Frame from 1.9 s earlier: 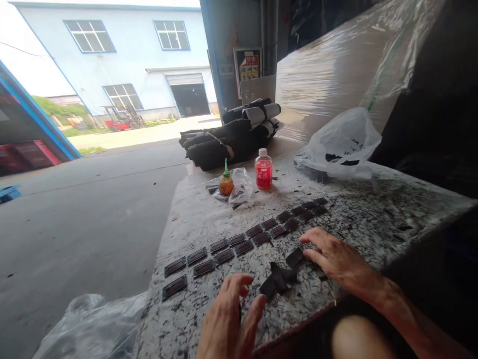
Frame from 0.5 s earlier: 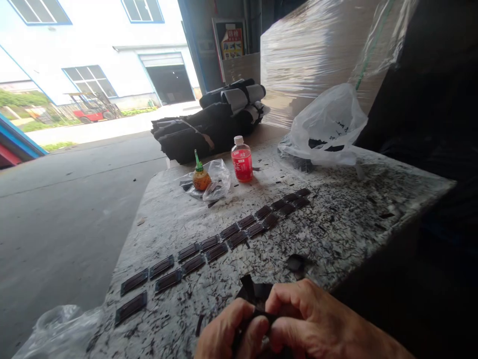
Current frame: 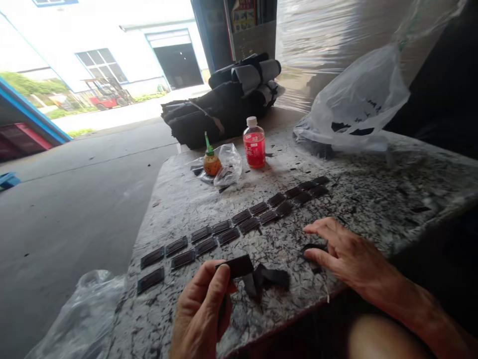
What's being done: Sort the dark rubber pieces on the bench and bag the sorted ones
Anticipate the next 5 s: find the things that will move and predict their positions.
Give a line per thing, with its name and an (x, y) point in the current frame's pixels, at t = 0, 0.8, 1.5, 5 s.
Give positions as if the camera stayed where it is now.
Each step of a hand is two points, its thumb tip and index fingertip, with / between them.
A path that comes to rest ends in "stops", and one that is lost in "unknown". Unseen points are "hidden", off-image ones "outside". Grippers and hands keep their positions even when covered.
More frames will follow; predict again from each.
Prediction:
dark rubber piece: (239, 266) (226, 266) (250, 271) (267, 315)
dark rubber piece: (314, 249) (253, 273) (256, 276) hidden
dark rubber piece: (277, 278) (277, 278) (277, 278) (307, 257)
left hand: (231, 266)/(225, 271) (207, 270)/(213, 280) (249, 265)/(253, 274) (262, 333)/(271, 339)
right hand: (311, 249)/(302, 235) (268, 269)/(269, 271) (263, 272)/(264, 266) (313, 252)/(312, 246)

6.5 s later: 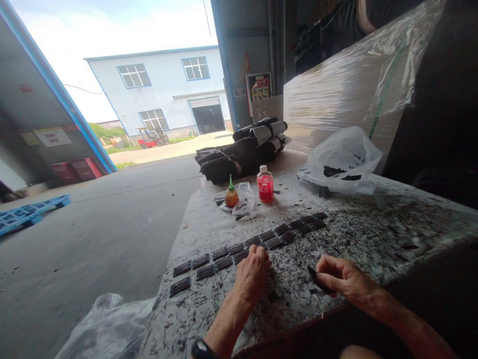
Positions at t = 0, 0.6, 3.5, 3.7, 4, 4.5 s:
dark rubber piece: hidden (259, 320) (253, 319) (257, 309) (243, 331) outside
left hand: (274, 262)/(270, 258) (265, 318)/(279, 325) unknown
right hand: (314, 276)/(324, 283) (279, 319)/(272, 334) (260, 321)/(259, 320) (256, 318)/(264, 316) (248, 342)/(258, 336) outside

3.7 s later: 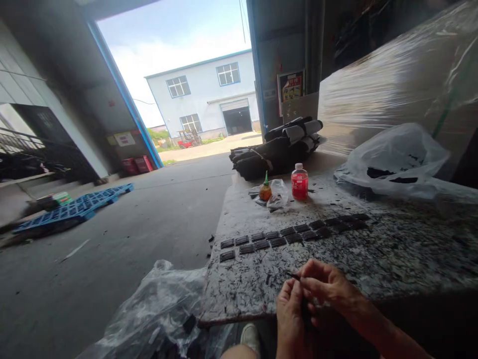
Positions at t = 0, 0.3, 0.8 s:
dark rubber piece: (296, 277) (285, 288) (260, 306)
left hand: (298, 278)/(303, 283) (272, 279)/(282, 292) (257, 302)/(257, 319)
right hand: (298, 278)/(302, 281) (292, 293)/(299, 294) (264, 320)/(272, 317)

